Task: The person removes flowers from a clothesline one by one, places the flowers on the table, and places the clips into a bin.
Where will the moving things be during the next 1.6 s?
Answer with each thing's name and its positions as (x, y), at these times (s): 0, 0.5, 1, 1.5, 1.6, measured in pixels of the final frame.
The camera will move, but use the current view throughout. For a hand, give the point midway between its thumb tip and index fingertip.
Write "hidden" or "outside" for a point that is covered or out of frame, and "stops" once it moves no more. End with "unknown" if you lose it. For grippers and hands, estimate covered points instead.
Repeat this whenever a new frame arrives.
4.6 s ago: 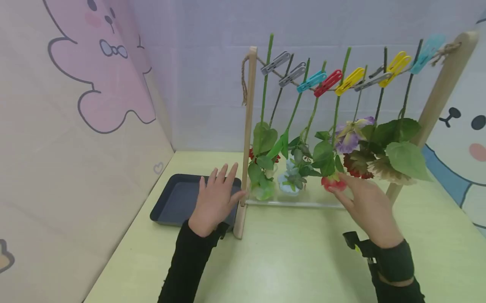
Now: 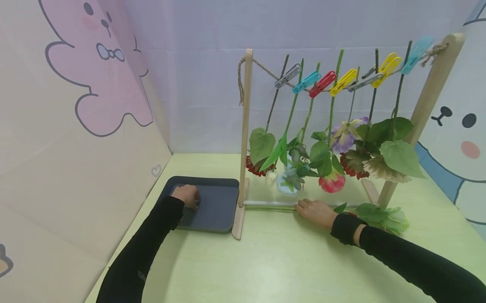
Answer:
left hand: (197, 205) (196, 201) (193, 165) (201, 64) (213, 38)
right hand: (299, 210) (299, 209) (298, 204) (302, 147) (297, 134)

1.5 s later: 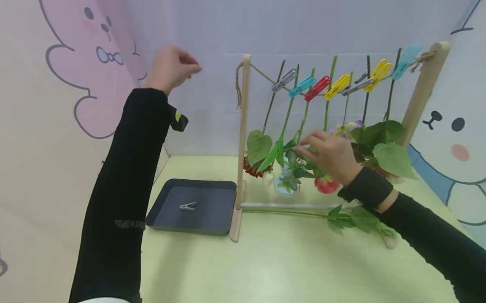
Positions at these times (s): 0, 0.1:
left hand: (200, 68) (212, 43)
right hand: (298, 149) (294, 136)

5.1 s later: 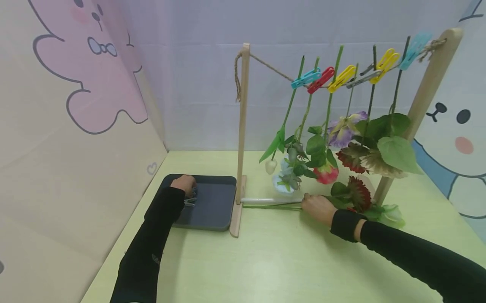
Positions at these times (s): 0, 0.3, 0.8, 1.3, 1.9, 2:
left hand: (193, 192) (194, 192) (194, 190) (199, 167) (219, 33) (243, 18)
right hand: (309, 203) (306, 204) (303, 203) (305, 197) (315, 121) (307, 116)

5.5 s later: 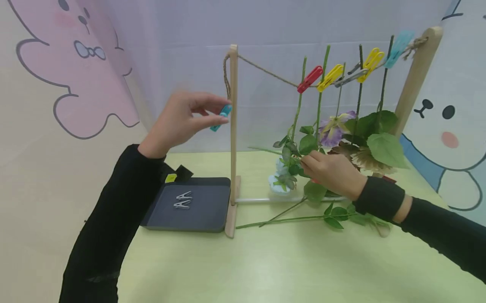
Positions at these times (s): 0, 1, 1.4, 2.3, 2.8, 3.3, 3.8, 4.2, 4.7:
teal clothespin: (221, 118) (188, 203) (184, 212) (179, 216) (180, 215) (180, 215) (180, 215) (180, 215) hidden
white tulip: (311, 162) (321, 203) stops
left hand: (228, 113) (190, 204) (184, 215) (185, 215) (187, 212) (190, 195) (190, 114) (231, 43) (314, 50)
right hand: (302, 165) (308, 200) (306, 205) (309, 210) (309, 209) (310, 198) (325, 157) (318, 123) (299, 109)

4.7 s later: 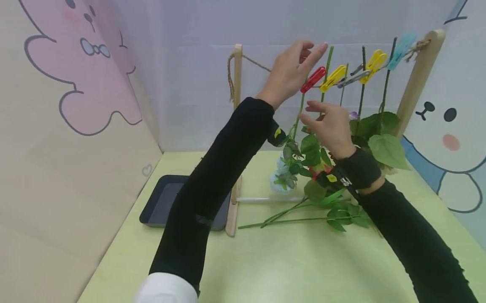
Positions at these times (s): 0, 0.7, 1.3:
left hand: (318, 50) (324, 72) (322, 74)
right hand: (301, 109) (294, 118) (297, 121)

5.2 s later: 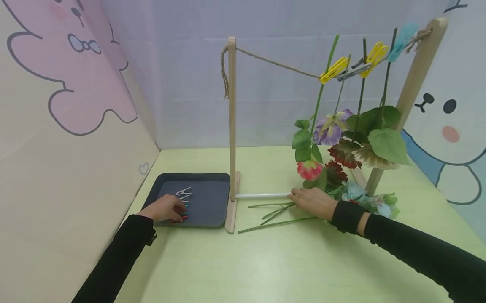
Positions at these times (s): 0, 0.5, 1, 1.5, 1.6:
left hand: (184, 217) (191, 204) (219, 187) (309, 74) (324, 48)
right hand: (293, 201) (297, 202) (323, 163) (321, 121) (318, 116)

